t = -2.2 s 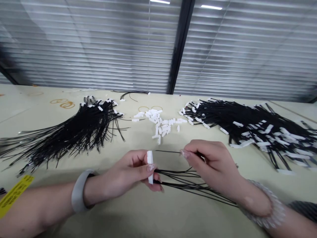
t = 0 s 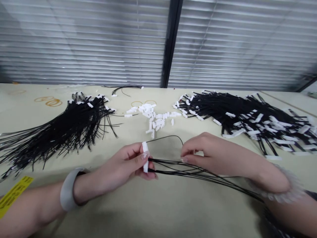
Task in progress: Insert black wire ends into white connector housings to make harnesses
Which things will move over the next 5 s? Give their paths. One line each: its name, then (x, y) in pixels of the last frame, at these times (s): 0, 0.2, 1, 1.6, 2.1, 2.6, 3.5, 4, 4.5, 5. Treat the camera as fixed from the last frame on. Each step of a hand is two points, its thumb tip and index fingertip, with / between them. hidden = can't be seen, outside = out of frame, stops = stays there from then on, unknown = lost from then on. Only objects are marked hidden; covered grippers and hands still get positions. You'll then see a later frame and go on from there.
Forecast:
black wire harness with white connectors: (163, 163) (163, 162) (162, 156) (165, 156) (167, 162) (161, 163) (159, 167) (159, 167) (159, 173) (160, 155)
left hand: (150, 154)/(150, 161) (150, 154)/(150, 160) (146, 149)/(147, 156) (150, 150)/(149, 157) (152, 151)/(147, 156) (152, 156)/(149, 164) (151, 161)/(147, 169) (153, 161)/(148, 170) (153, 165)/(153, 174) (145, 148)/(143, 156)
right hand: (185, 158)/(186, 165) (186, 159)/(187, 166) (185, 150)/(184, 153) (182, 153)/(185, 163) (264, 83)/(255, 63) (165, 142)/(159, 143) (164, 148)/(165, 155) (163, 146)/(168, 155) (161, 150)/(162, 157) (186, 128)/(188, 135)

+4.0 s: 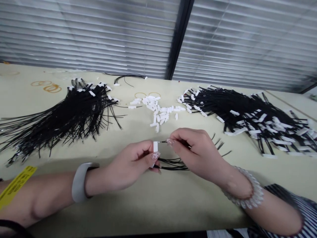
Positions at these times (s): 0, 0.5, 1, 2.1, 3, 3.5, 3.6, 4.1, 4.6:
black wire harness with white connectors: (165, 161) (166, 166) (167, 150) (164, 151) (166, 141) (167, 159) (168, 161) (169, 163) (169, 168)
left hand: (160, 155)/(155, 163) (160, 159)/(159, 167) (153, 142)/(150, 149) (155, 142)/(152, 152) (151, 136)/(149, 143) (159, 150)/(155, 158) (160, 152)/(156, 160) (162, 154)/(157, 162) (164, 160)/(159, 170)
right hand: (171, 142)/(175, 150) (168, 145)/(169, 152) (193, 124)/(194, 132) (171, 161)/(182, 162) (256, 102)/(261, 87) (178, 141)/(175, 143) (178, 143)/(175, 146) (177, 147)/(172, 150) (176, 148)/(172, 154)

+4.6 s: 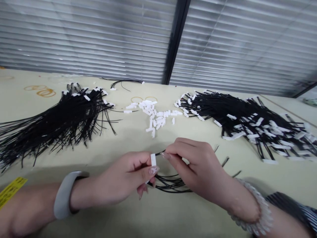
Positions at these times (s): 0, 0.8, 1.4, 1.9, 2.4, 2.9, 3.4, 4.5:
black wire harness with white connectors: (164, 178) (164, 156) (159, 150) (163, 149) (168, 162) (164, 172) (164, 177) (162, 180)
left hand: (159, 169)/(154, 180) (150, 147)/(147, 156) (147, 143)/(145, 151) (149, 143)/(146, 150) (152, 151)/(149, 160) (156, 161)/(151, 173) (156, 167)/(153, 178) (158, 169)/(158, 180)
right hand: (171, 155)/(168, 162) (193, 134)/(204, 143) (178, 170)/(176, 180) (208, 152)/(202, 158) (266, 115)/(302, 64) (176, 150)/(177, 158) (170, 154)/(172, 163) (163, 157)/(164, 167)

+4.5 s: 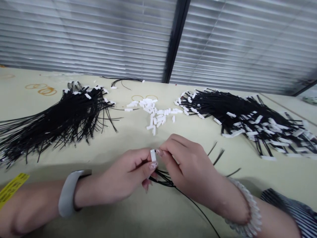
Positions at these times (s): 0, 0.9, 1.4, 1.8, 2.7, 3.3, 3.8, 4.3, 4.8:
black wire harness with white connectors: (162, 175) (162, 143) (160, 146) (164, 156) (163, 166) (163, 169) (165, 178) (158, 163) (159, 156)
left hand: (159, 164)/(159, 174) (147, 137)/(144, 142) (146, 140)/(145, 143) (147, 145)/(143, 150) (154, 152)/(155, 161) (155, 156)/(155, 164) (159, 165)/(154, 175) (155, 149)/(154, 157) (151, 145)/(149, 155)
right hand: (164, 152)/(165, 162) (176, 157)/(175, 165) (181, 146)/(179, 149) (224, 124)/(218, 111) (179, 145)/(174, 149) (178, 150)/(173, 154) (172, 156)/(170, 163) (180, 168)/(164, 176) (239, 101)/(235, 105)

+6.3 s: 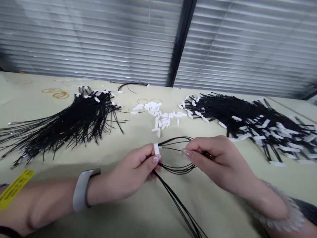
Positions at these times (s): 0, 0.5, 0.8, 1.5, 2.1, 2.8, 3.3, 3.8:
black wire harness with white connectors: (168, 168) (168, 169) (169, 169) (169, 170) (169, 170) (169, 170) (169, 171) (170, 176)
left hand: (161, 156)/(159, 166) (161, 157)/(159, 166) (161, 158)/(158, 169) (160, 159)/(156, 171) (160, 159)/(156, 171) (160, 160)/(157, 171) (161, 160)/(158, 172) (162, 164)/(160, 176)
right hand: (188, 152)/(191, 165) (188, 146)/(198, 163) (187, 145)/(191, 161) (186, 147)/(192, 162) (186, 146)/(188, 160) (186, 145)/(191, 161) (185, 145)/(189, 162) (176, 157)/(177, 166)

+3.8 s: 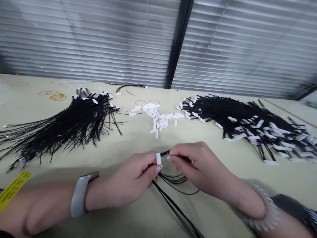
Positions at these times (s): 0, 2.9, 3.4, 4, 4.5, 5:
black wire harness with white connectors: (167, 177) (167, 161) (153, 155) (163, 161) stops
left hand: (160, 165)/(158, 177) (154, 151)/(152, 159) (142, 145)/(142, 154) (149, 149)/(150, 157) (144, 152)/(146, 160) (146, 154)/(148, 161)

